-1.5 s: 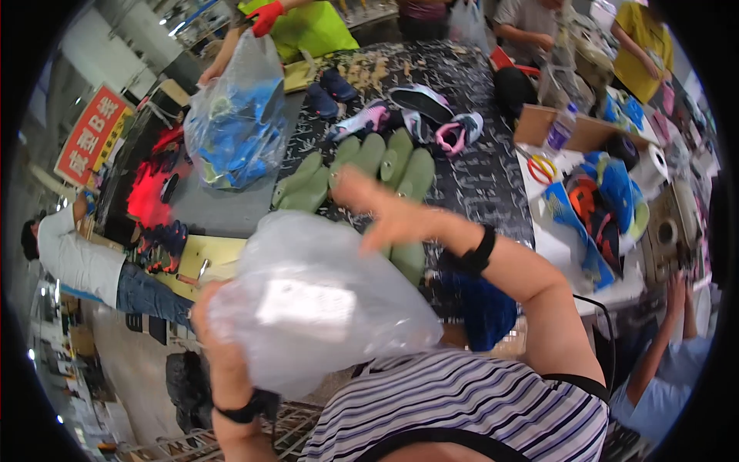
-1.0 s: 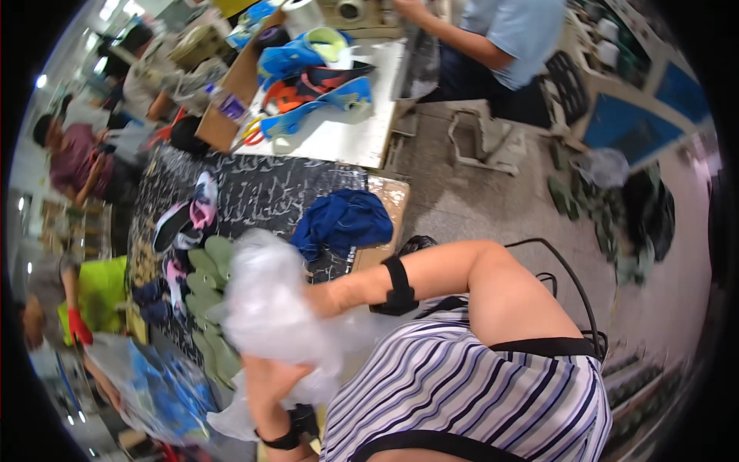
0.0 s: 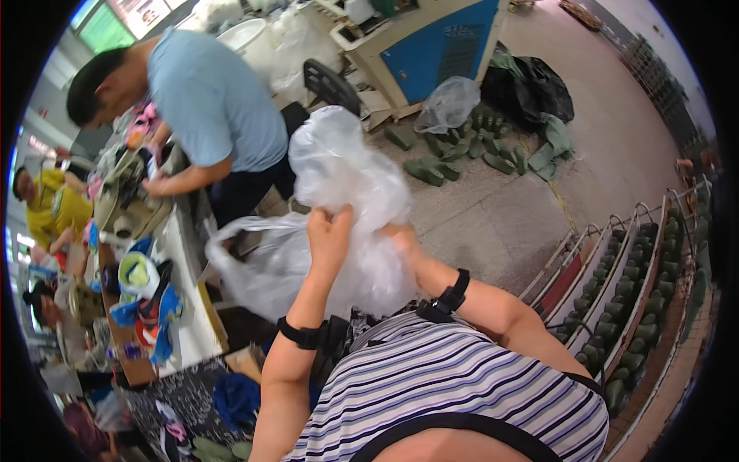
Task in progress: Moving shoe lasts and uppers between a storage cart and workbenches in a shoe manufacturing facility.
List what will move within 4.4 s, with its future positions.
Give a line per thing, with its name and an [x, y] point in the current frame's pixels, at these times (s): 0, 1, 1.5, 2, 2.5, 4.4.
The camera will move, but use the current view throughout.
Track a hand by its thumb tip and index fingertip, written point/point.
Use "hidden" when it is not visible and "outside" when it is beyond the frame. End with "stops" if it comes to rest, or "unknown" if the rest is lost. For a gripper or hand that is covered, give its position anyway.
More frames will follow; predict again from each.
translucent plastic bag with white label: [344, 219] [445, 109] [488, 169] [503, 189] [491, 183] [483, 99]
clear plastic bag with handles: [448, 105] [448, 105] [448, 105] [443, 126] [446, 115] [427, 94]
left hand: [342, 210]/[334, 203] [442, 108]/[452, 109] [437, 129]/[435, 132] [428, 136]/[423, 146] [427, 111]/[422, 113] [408, 7]/[405, 10]
right hand: [375, 233]/[365, 225] [448, 119]/[454, 110] [499, 174]/[497, 171] [508, 192]/[506, 185] [504, 188]/[504, 183] [469, 99]/[464, 98]

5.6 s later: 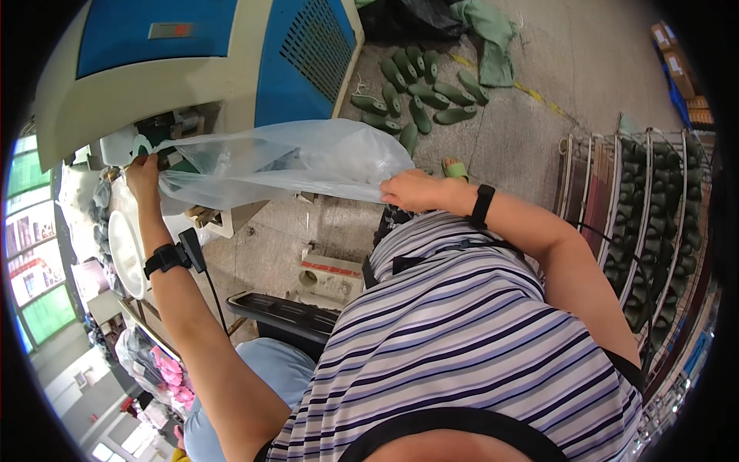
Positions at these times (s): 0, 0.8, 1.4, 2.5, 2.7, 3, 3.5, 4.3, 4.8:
clear plastic bag with handles: [294, 159] [303, 175] [299, 189] stops
left hand: [155, 155]/[155, 157] [222, 164]/[221, 164] [476, 175]/[474, 163] [472, 111]/[463, 112] [467, 113]/[454, 114] [470, 124]/[458, 131] [470, 130]/[466, 138] [467, 221]/[459, 223] [543, 276]/[538, 278]
right hand: [386, 200]/[392, 198] [435, 168]/[426, 152] [556, 161]/[555, 159] [479, 104]/[479, 99] [477, 104]/[478, 95] [466, 106]/[468, 97] [474, 113]/[478, 108] [515, 147]/[513, 144] [519, 140]/[512, 136]

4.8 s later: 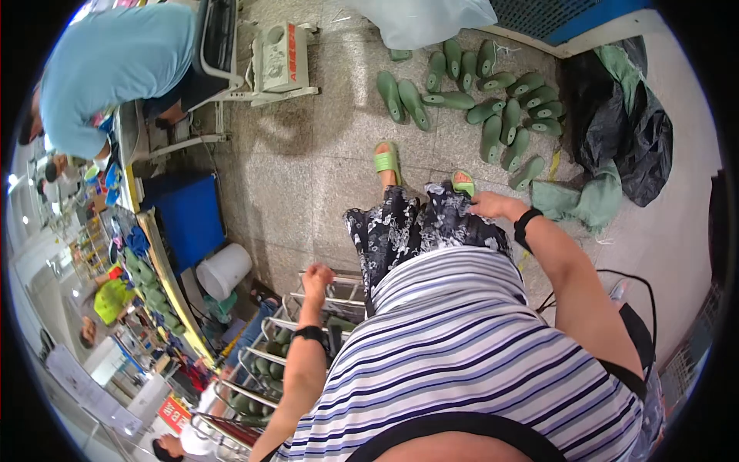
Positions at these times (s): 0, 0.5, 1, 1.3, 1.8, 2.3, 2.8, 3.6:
left hand: [325, 266]/[323, 263] [330, 290]/[331, 286] [261, 260]/[261, 256] [250, 282]/[251, 281] [219, 356]/[225, 357] [221, 337]/[223, 338] [146, 274]/[147, 273] [183, 305]/[186, 313]
right hand: [468, 211]/[472, 204] [434, 188]/[442, 184] [297, 164]/[303, 159] [237, 164]/[243, 159] [198, 266]/[201, 266] [186, 281]/[183, 282] [145, 234]/[135, 233] [145, 247]/[132, 244]

